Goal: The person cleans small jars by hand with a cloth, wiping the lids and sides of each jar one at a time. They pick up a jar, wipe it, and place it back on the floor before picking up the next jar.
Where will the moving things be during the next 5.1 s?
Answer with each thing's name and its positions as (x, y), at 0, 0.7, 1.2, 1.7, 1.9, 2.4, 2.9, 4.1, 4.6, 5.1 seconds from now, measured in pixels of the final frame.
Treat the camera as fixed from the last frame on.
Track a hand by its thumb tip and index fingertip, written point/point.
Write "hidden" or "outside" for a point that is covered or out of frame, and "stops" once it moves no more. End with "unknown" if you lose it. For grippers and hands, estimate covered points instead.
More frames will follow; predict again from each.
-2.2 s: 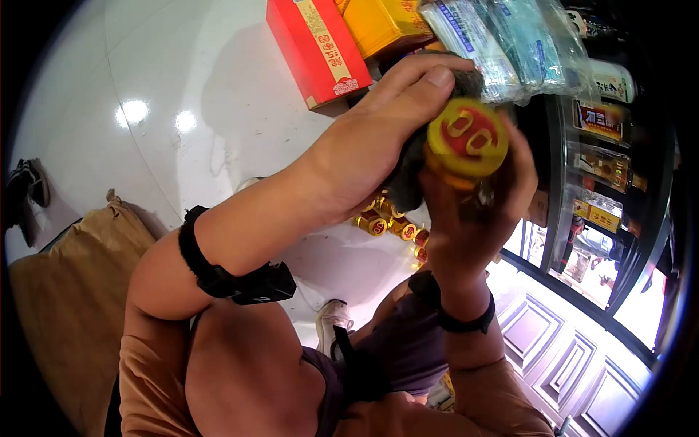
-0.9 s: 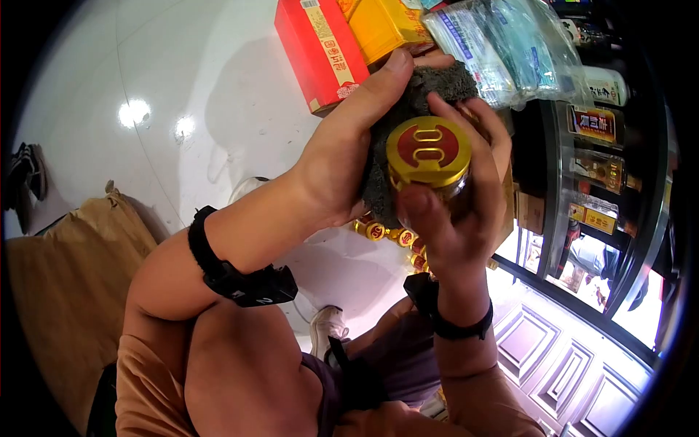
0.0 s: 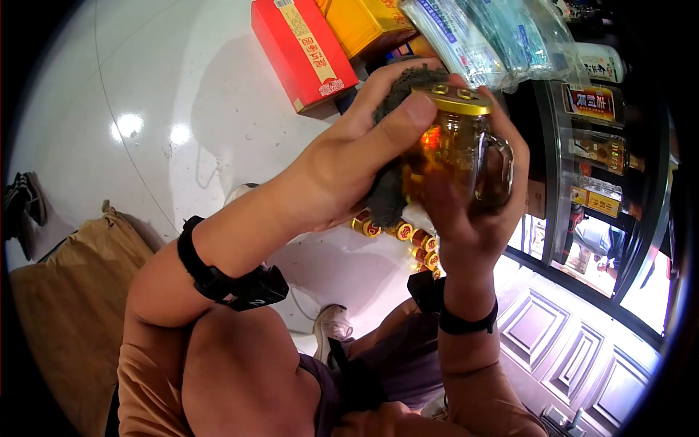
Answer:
dark gray cloth: (393, 142) (393, 125) (375, 60) (463, 90) (412, 95) (430, 96) (363, 224) (362, 157) (353, 175) (371, 178)
small glass jar with gold and red lid: (450, 147) (446, 140) (428, 167) (441, 224) (412, 186) (414, 212) (420, 180) (395, 256) (376, 242) (379, 248)
left hand: (427, 79)/(446, 71) (457, 155)/(434, 82) (435, 113)/(424, 34) (450, 185)/(486, 134) (426, 117)/(447, 98) (425, 150)/(469, 124) (390, 107)/(426, 131) (378, 140)/(376, 127) (369, 159)/(364, 138) (388, 166)/(380, 142)
right hand: (435, 176)/(481, 88) (411, 165)/(469, 83) (387, 182)/(461, 101) (425, 194)/(438, 132) (380, 198)/(428, 150) (398, 205)/(417, 139) (379, 220)/(451, 164) (400, 263)/(397, 250) (381, 253)/(377, 242) (429, 252)/(438, 233)

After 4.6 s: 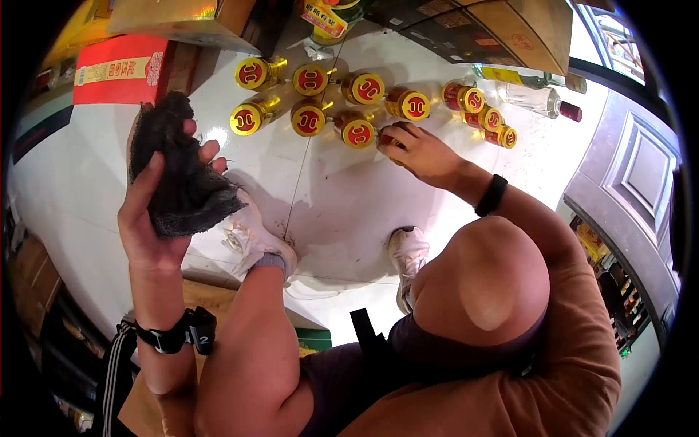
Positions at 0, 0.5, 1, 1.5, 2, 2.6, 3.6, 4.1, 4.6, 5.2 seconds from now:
dark gray cloth: (178, 169) (193, 150) (182, 147) hidden hidden (71, 382) hidden hidden hidden (63, 349)
left hand: (152, 151)/(164, 106) (172, 128)/(184, 83) (167, 128)/(173, 78) unknown
right hand: (402, 155)/(384, 144) (475, 116)/(468, 83) (471, 112)/(457, 78) unknown

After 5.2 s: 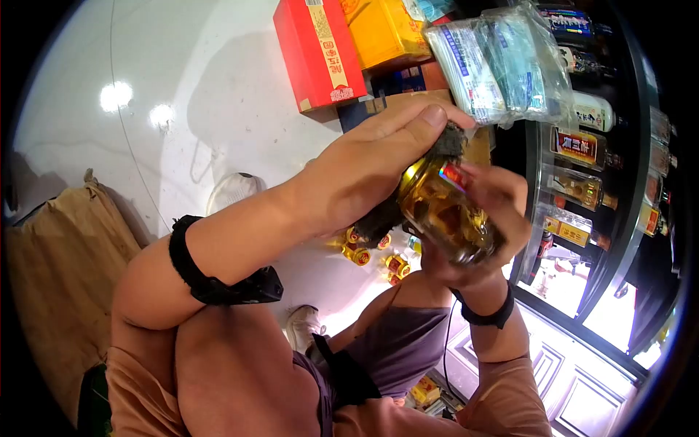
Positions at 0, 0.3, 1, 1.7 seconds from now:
dark gray cloth: (406, 186) (443, 109) (393, 152) (407, 130)
small glass jar with gold and red lid: (448, 208) (459, 187) (444, 156) (457, 141)
left hand: (448, 109)/(468, 118) (464, 185)/(489, 125) (464, 147)/(444, 93) (460, 144)/(449, 84)
right hand: (423, 233)/(476, 178) (497, 157)/(453, 140) (434, 198)/(492, 139) (424, 164)/(501, 98)

